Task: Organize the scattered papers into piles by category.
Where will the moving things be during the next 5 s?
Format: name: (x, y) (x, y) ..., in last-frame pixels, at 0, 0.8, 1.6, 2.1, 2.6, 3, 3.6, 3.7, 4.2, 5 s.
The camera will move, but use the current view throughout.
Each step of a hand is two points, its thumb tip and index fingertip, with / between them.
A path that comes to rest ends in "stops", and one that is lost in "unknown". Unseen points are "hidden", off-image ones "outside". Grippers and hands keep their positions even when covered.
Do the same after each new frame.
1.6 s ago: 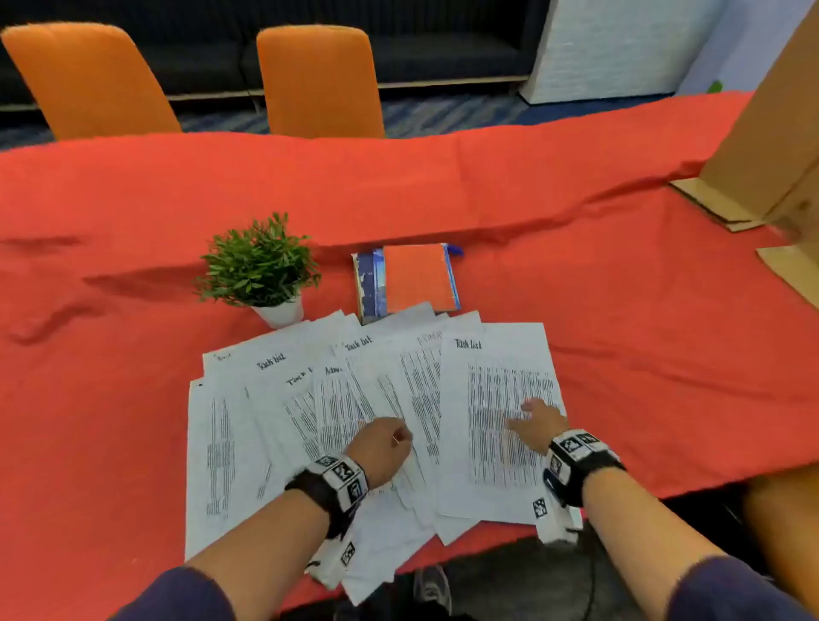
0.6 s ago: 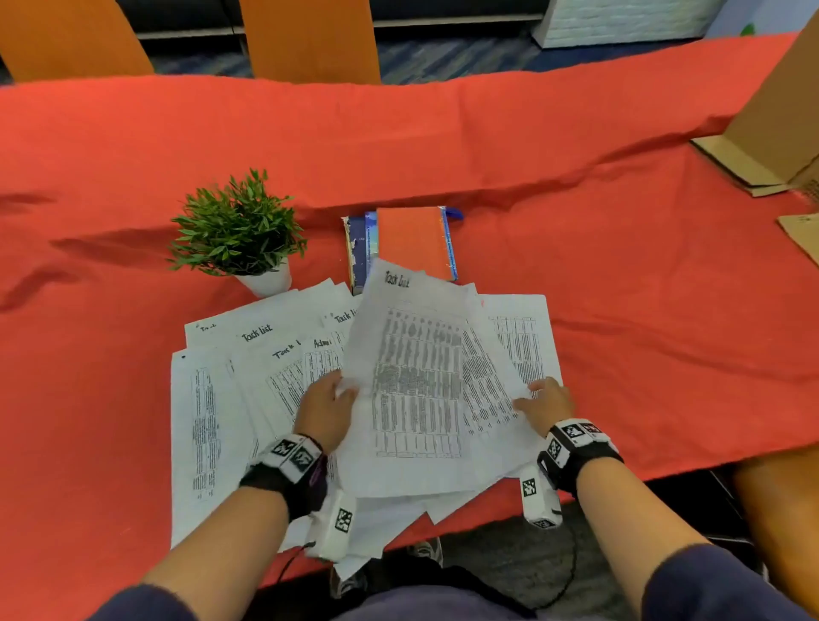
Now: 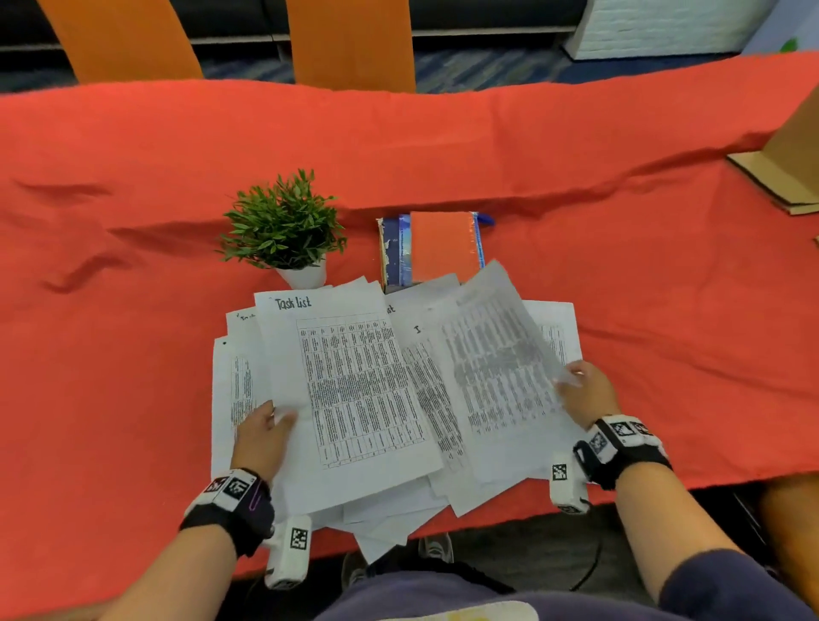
paper stack headed Task List: (352, 397) (354, 370) (388, 356) (319, 403) (312, 408) (307, 411) (301, 415) (303, 412) (298, 393) (342, 390)
printed sheet with orange ADMIN heading: (502, 369) (448, 345) (387, 352) (319, 399) (311, 406) (307, 409) (301, 412) (303, 411) (298, 393) hidden
printed sheets headed I.T: hidden hidden hidden (455, 397) (456, 398) (441, 394) (449, 399) (452, 390) (461, 309) (340, 387)
left hand: (294, 411)/(299, 410) (305, 385)/(296, 376) (320, 356)/(333, 362) (269, 412)/(275, 410) (264, 421)/(263, 411) (261, 419)/(260, 423) (255, 421)/(242, 418) (255, 419)/(241, 417) (249, 398)/(254, 397) (294, 389)/(289, 380)
right hand: (565, 384)/(561, 377) (499, 334)/(489, 318) (451, 372)/(457, 348) (489, 405)/(518, 382) (498, 399)/(514, 391) (490, 381)/(495, 384) (507, 385)/(507, 367) (506, 380)/(511, 360) (516, 324)/(512, 315) (392, 377)/(401, 366)

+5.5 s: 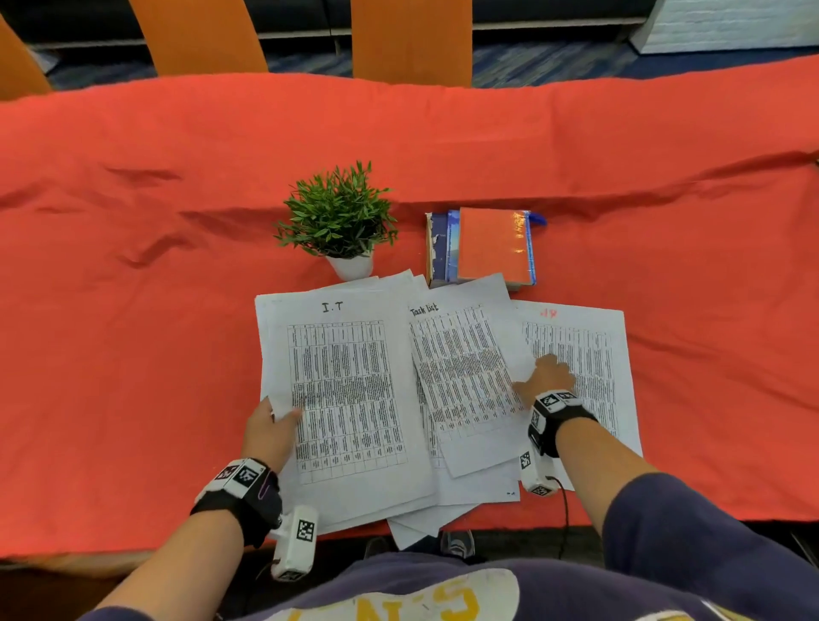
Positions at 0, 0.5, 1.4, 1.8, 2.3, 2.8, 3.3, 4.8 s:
paper stack headed Task List: (346, 403) (346, 397) (370, 383) (372, 353) (407, 327) (407, 339) (393, 346) (185, 409)
printed sheets headed I.T: (346, 399) (347, 393) (369, 380) (369, 351) hidden hidden hidden hidden
printed sheet headed Task List: (471, 371) (517, 373) (612, 356) (449, 343) (367, 338) (360, 355) (340, 365) hidden
left hand: (297, 409)/(296, 394) (298, 402)/(295, 388) (320, 382)/(323, 371) (352, 359)/(354, 344) (353, 341)/(350, 326) (345, 337)/(337, 320) (323, 342)/(317, 321) (116, 445)/(124, 447)
right hand: (510, 386)/(542, 367) (572, 374)/(581, 385) (678, 383)/(677, 368) (526, 361)/(527, 345) (462, 349)/(461, 321) (430, 349)/(437, 326) (420, 353)/(427, 329) (219, 434)/(234, 434)

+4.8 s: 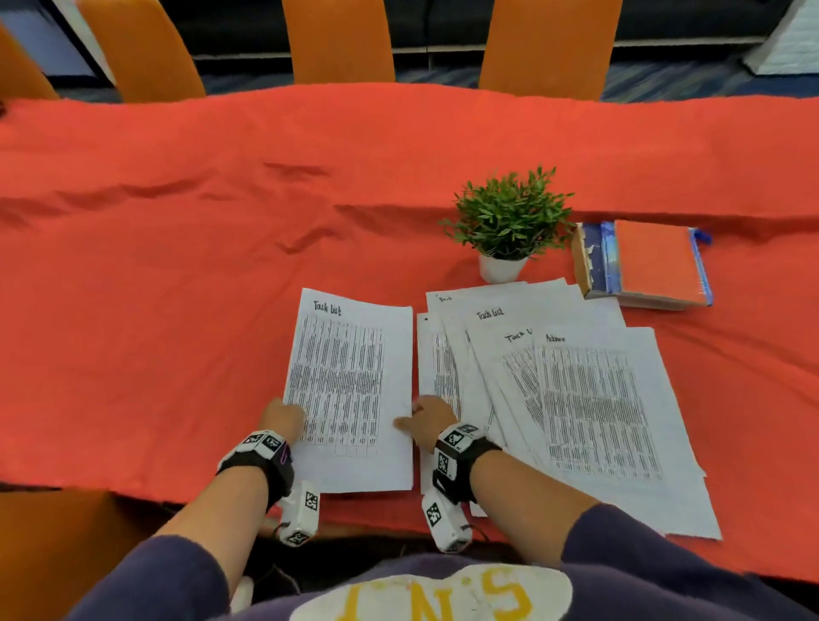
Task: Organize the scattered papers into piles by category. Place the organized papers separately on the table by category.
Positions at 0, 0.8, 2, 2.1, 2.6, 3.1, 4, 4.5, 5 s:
paper stack of Admin, Task List and H.R sheets: (604, 410) (604, 410) (724, 388) (743, 373) (655, 363) (572, 367) (484, 398) (516, 382) (636, 371)
left hand: (296, 416)/(298, 418) (460, 398)/(466, 394) (539, 420)/(501, 398) (530, 408)/(508, 393) (554, 354)/(521, 343) (511, 373)/(500, 354) (436, 397)/(415, 383) (467, 378)/(452, 363) (544, 345)/(541, 353)
right hand: (393, 419)/(413, 421) (615, 412)/(629, 406) (773, 411)/(782, 410) (781, 408)/(780, 386) (680, 360)/(672, 352) (622, 358)/(636, 350) (659, 402)/(653, 401) (748, 364)/(740, 355) (679, 389)/(685, 387)

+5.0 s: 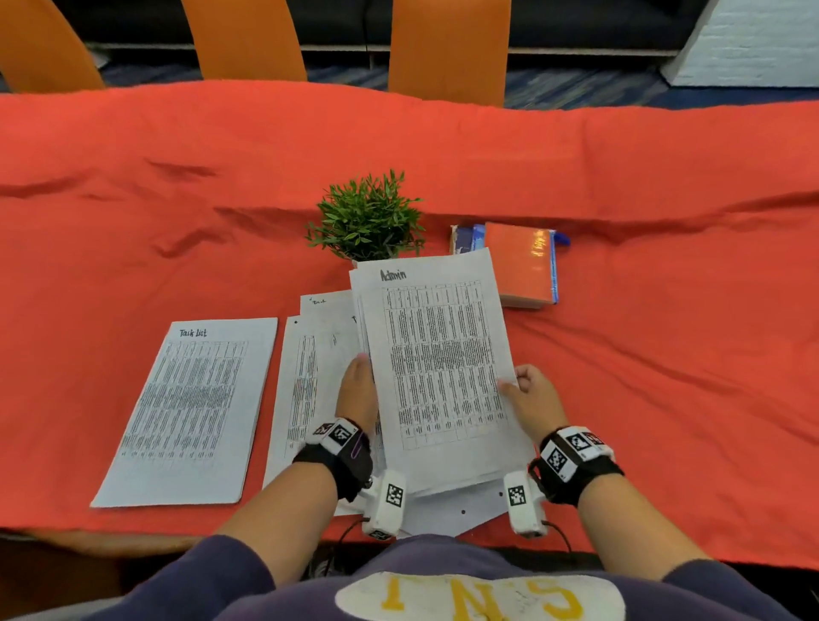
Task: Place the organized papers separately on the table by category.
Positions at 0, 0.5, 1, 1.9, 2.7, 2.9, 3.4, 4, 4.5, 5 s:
paper stack of Admin, Task List and H.R sheets: (442, 369) (453, 392) (517, 387) (534, 372) (562, 384) (558, 378) (533, 367) (457, 387) (502, 396) (514, 387)
left hand: (368, 346)/(381, 353) (407, 376)/(413, 360) (392, 412)/(352, 396) (366, 383)/(362, 383) (354, 395)/(359, 382) (343, 380)/(339, 349) (369, 354)/(376, 339) (390, 382)/(385, 367) (405, 403)/(371, 389) (390, 393)/(381, 386)
right hand: (500, 383)/(503, 382) (501, 396)/(498, 389) (572, 401)/(570, 396) (589, 398)/(583, 391) (618, 410)/(614, 402) (617, 401)/(611, 391) (545, 373)/(543, 362) (514, 381)/(508, 387) (557, 416)/(551, 397) (575, 405)/(560, 383)

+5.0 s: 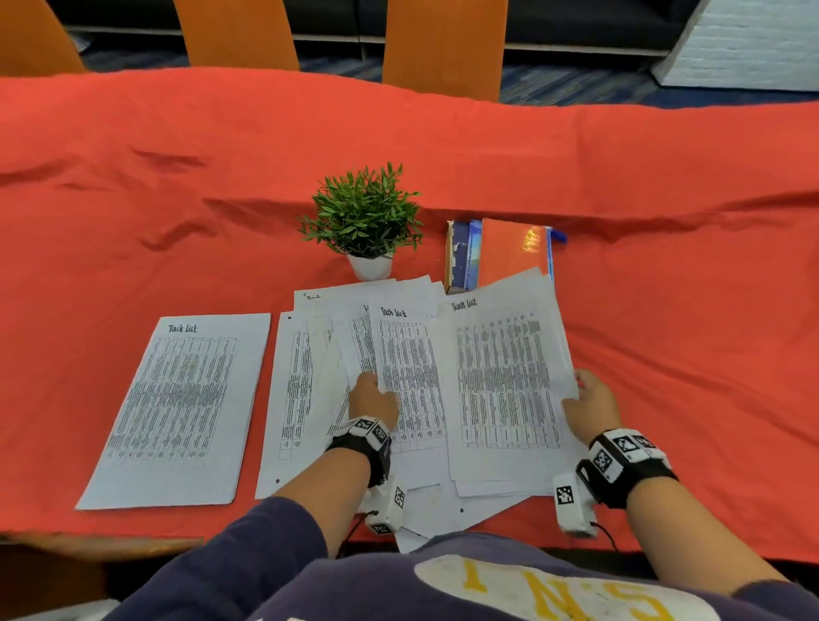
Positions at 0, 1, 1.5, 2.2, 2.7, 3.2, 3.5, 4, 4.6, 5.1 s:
paper stack of Admin, Task List and H.R sheets: (512, 384) (556, 343) (550, 338) (453, 332) (459, 357) (539, 362) (550, 368) (582, 349) (570, 366) (606, 336)
printed sheet headed H.R: (357, 335) (357, 335) (357, 335) (357, 335) (357, 335) (397, 369) (404, 366) (426, 393) (424, 399) (428, 335)
left hand: (387, 390)/(378, 383) (370, 400)/(375, 393) (346, 375)/(348, 362) (367, 335)/(374, 336) (385, 357)/(379, 344) (388, 408)/(343, 375) (362, 384)/(355, 367) (373, 396)/(376, 401) (373, 413)/(370, 402) (360, 348)/(379, 332)
right hand: (573, 402)/(559, 381) (611, 386)/(608, 361) (607, 380)/(604, 357) (526, 364)/(523, 333) (501, 379)/(499, 351) (580, 385)/(581, 363) (593, 392)/(593, 370) (617, 379)/(620, 354) (610, 393)/(612, 370) (638, 369)/(646, 350)

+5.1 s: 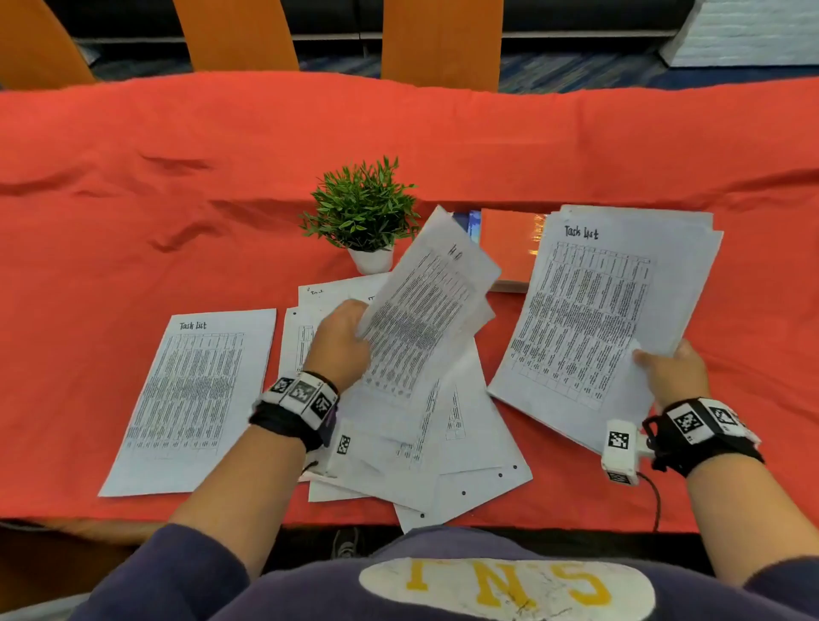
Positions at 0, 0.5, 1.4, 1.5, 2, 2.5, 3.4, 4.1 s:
paper stack of Admin, Task List and H.R sheets: (604, 320) (486, 322) (447, 292) (455, 328) (444, 330) (452, 330) (466, 309) (450, 356)
printed sheet headed H.R: (420, 320) (444, 318) (437, 291) (452, 328) (444, 330) (452, 330) (466, 309) (450, 356)
left hand: (359, 336)/(376, 321) (392, 354)/(389, 307) (389, 338)/(373, 305) (396, 338)/(376, 310) (396, 311)/(379, 297) (391, 313)/(377, 288) (354, 309)/(340, 286) (371, 344)/(357, 329)
right hand: (635, 351)/(644, 333) (546, 354)/(544, 331) (499, 333)/(499, 312) (495, 337)/(498, 312) (491, 323)/(497, 298) (490, 326)/(494, 304) (536, 334)/(538, 315) (524, 359)/(528, 339)

